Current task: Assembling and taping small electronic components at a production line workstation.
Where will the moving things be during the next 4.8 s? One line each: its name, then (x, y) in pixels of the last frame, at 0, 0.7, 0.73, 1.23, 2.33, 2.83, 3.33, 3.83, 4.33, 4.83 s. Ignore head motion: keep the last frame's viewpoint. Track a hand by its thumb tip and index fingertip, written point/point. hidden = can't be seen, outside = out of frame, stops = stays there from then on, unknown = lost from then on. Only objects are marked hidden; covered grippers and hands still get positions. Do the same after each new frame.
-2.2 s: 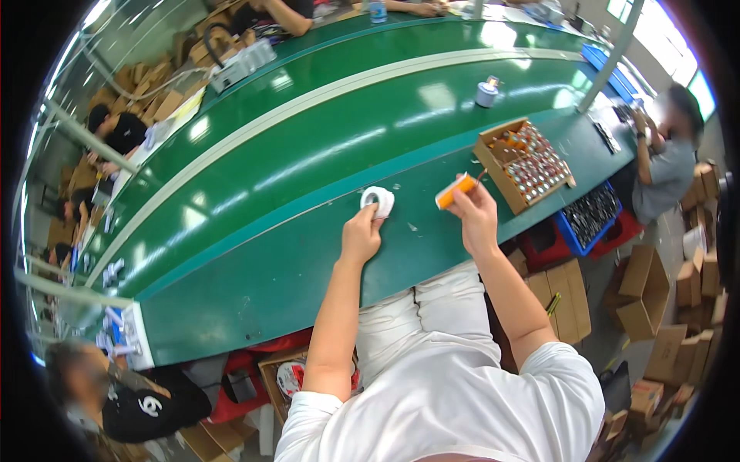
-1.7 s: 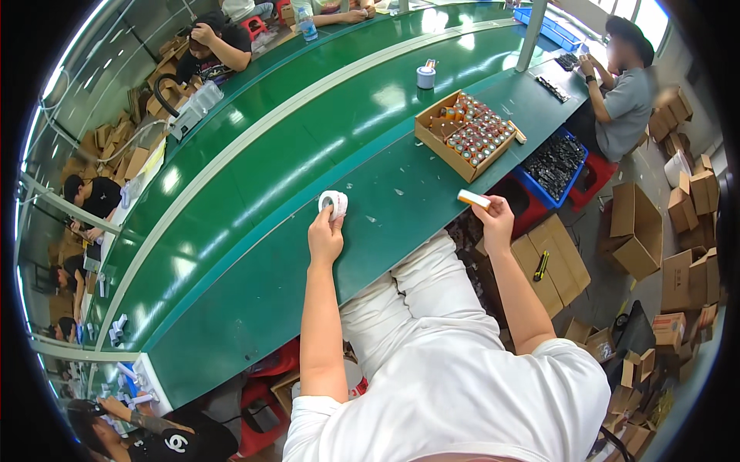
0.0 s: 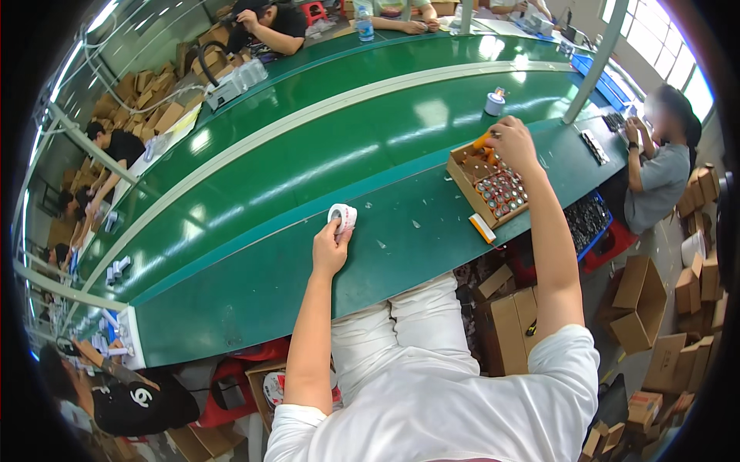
white tape roll: (342, 217) (311, 208) (306, 210) (312, 206) (329, 204) (323, 207) (309, 208) (324, 206) (326, 206) (348, 215)
orange battery cell: (482, 140) (329, 216) (326, 216) (334, 216) (355, 205) (352, 208) (346, 207) (342, 210) (356, 198) (365, 189)
left hand: (349, 229)/(341, 221) (317, 211)/(320, 210) (313, 213)/(315, 213) (321, 215)/(314, 208) (340, 218)/(332, 205) (324, 209)/(327, 208) (321, 209)/(320, 204) (338, 216)/(331, 207) (339, 218)/(331, 211) (351, 232)/(354, 219)
right hand: (491, 141)/(492, 131) (335, 210)/(336, 203) (334, 212)/(335, 205) (352, 196)/(349, 197) (341, 204)/(344, 202) (340, 213)/(344, 213) (342, 210)/(345, 196) (340, 215)/(343, 195) (353, 198)/(358, 186) (363, 187)/(372, 182)

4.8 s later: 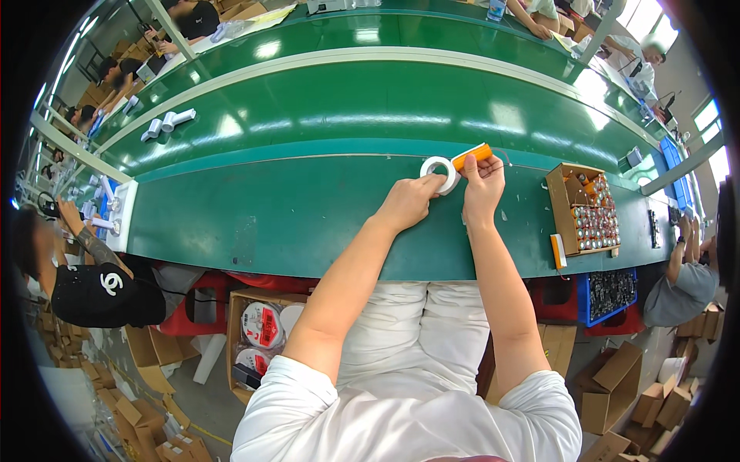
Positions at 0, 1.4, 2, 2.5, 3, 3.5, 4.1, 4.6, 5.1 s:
white tape roll: (437, 174) (424, 166) (420, 165) (420, 164) (427, 165) (416, 155) (407, 148) (404, 146) (417, 149)
orange battery cell: (472, 157) (594, 283) (586, 261) stops
orange battery cell: hidden hidden hidden (581, 177) (607, 163) (450, 168) (427, 164) (435, 159) (451, 167)
left hand: (432, 193)/(443, 181) (422, 182)/(428, 169) (421, 182)/(425, 170) (421, 180)/(422, 167) (428, 183)/(426, 168) (418, 159)/(423, 151) (416, 165)/(411, 152) (416, 160)/(410, 148) (428, 166)/(428, 156)
right hand: (470, 154)/(477, 153) (592, 283)/(601, 277) (581, 265)/(599, 267) (589, 182)/(595, 172) (608, 165)/(614, 161) (466, 150)/(455, 141) (452, 156)/(453, 148) (437, 157)/(432, 151) (429, 164)/(435, 166)

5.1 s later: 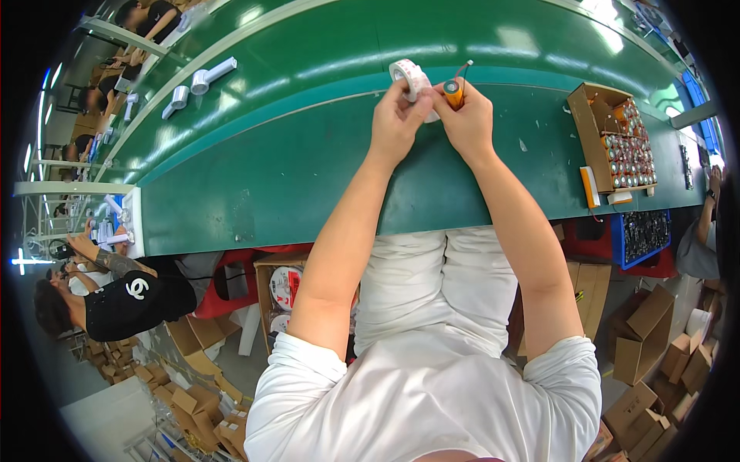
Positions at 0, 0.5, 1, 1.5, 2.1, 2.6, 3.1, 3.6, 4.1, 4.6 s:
white tape roll: (408, 79) (369, 76) (403, 85) (399, 83) (398, 87) (413, 87) (442, 106) (441, 105) (433, 99) (238, 144)
orange battery cell: (453, 94) (444, 158) (276, 254) (469, 81) (439, 95) (443, 104) (472, 79) (477, 82) (512, 72) (497, 85)
strip of tape backing paper: (430, 111) (388, 131) (232, 355) hidden hidden hidden hidden hidden hidden hidden
left hand: (425, 96)/(424, 85) (383, 71)/(396, 73) (422, 93)/(416, 86) (416, 88)/(410, 81) (418, 97)/(416, 85) (426, 104)/(419, 91) (442, 128)/(444, 113) (431, 124)/(444, 110) (431, 120)/(436, 100) (260, 142)/(240, 142)
right hand: (427, 94)/(435, 95) (426, 125)/(428, 129) (270, 273)/(262, 239) (461, 68)/(457, 44) (436, 92)/(441, 79) (441, 100)/(445, 86) (476, 73)/(481, 71) (480, 74)/(482, 74) (519, 69)/(518, 65) (505, 79)/(505, 68)

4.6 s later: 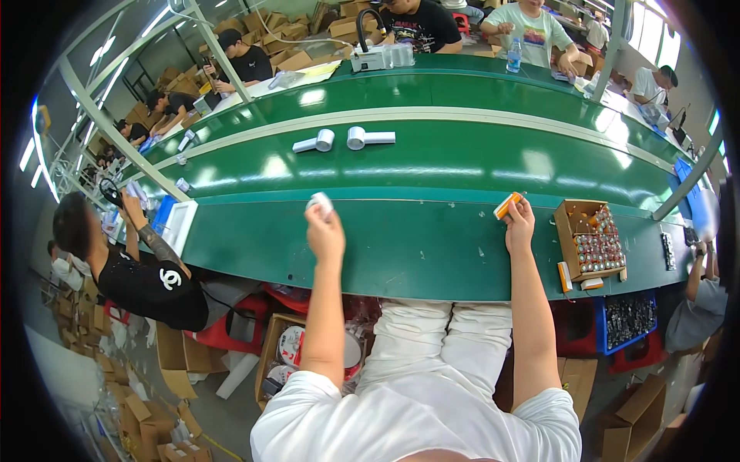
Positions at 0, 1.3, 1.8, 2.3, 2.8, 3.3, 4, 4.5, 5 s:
white tape roll: (319, 207) (300, 223) stops
orange battery cell: (508, 206) (517, 201) (504, 264) (497, 270) (490, 264) (483, 268) (495, 230) (513, 144) hidden
lavender handheld fan housing: (369, 139) (463, 197) (483, 252) (478, 250) (478, 258) (477, 260) (483, 226) (549, 136) (549, 136)
lavender handheld fan housing: (316, 142) (316, 142) (316, 142) (316, 142) (316, 142) (316, 142) (316, 142) (397, 134) (403, 149)
left hand: (336, 212)/(321, 206) (449, 204)/(436, 179) (468, 255)/(476, 248) (480, 235)/(480, 227) (478, 233)/(481, 229) (477, 235)/(480, 229) (473, 238)/(466, 206) (414, 132)/(404, 112) (398, 167)/(393, 142)
right hand: (513, 201)/(514, 193) (525, 198)/(526, 187) (505, 259)/(506, 242) (497, 268)/(499, 253) (487, 270)/(489, 253) (487, 276)/(485, 261) (519, 243)/(521, 246) (513, 244)/(514, 251) (511, 249)/(513, 255)

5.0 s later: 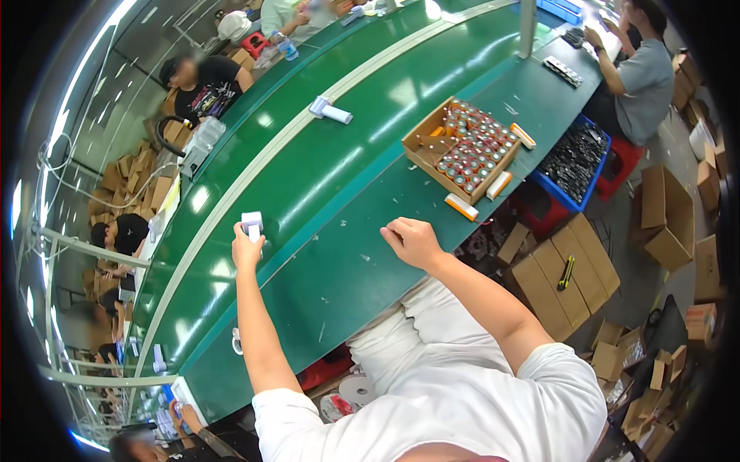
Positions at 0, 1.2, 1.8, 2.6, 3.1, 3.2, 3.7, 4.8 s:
orange battery cell: (523, 136) (514, 128) (539, 106) (349, 269) stops
lavender handheld fan housing: (252, 226) (314, 267) (323, 265) (304, 293) (299, 299) (298, 300) (291, 298) (298, 298)
left hand: (263, 240)/(243, 225) (313, 277)/(300, 266) (337, 263)/(327, 257) (315, 248)/(317, 238) (319, 248)/(323, 239) (319, 248)/(322, 240) (310, 247)/(315, 241) (313, 248)/(317, 241)
right hand: (387, 234)/(395, 235) (511, 129)/(522, 130) (543, 99)/(531, 97) (349, 270)/(337, 258) (353, 273)/(350, 265) (355, 273)/(353, 265) (344, 267)/(336, 257) (346, 273)/(347, 266)

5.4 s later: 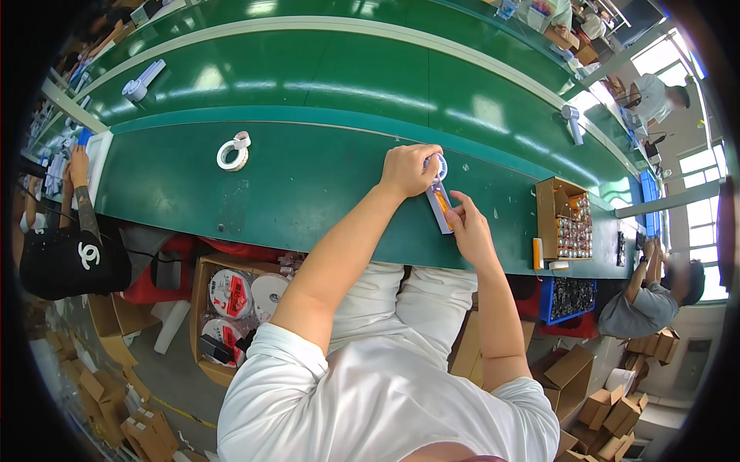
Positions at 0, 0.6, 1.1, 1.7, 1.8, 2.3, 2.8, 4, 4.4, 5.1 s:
white tape roll: (232, 154) (232, 154) (232, 154) (232, 154) (232, 154) (232, 154) (232, 154) (367, 118) (431, 157) (426, 150)
orange battery cell: (443, 203) (436, 181) (465, 181) hidden hidden hidden hidden hidden hidden hidden
orange battery cell: hidden hidden hidden (578, 203) (578, 203) (612, 197) (431, 190) (475, 180) (460, 175) (455, 181)
lavender handheld fan housing: (437, 192) (444, 171) (514, 191) (558, 133) stops
left hand: (435, 157)/(438, 154) (417, 140)/(405, 120) (439, 168)/(452, 130) (424, 191)/(427, 163) (424, 193)/(425, 172) (425, 188)/(425, 180) (437, 196)/(435, 176) (373, 137)/(360, 125) (425, 171)/(431, 160) (434, 172)/(427, 154)
right hand: (449, 212)/(449, 192) (467, 197)/(476, 191) (474, 200)/(481, 197) (564, 207)/(565, 206) (578, 198)/(579, 199) (600, 177)/(600, 174) (445, 172)/(448, 155) (460, 159)/(466, 166) (442, 163)/(438, 171) (434, 174)/(435, 178)

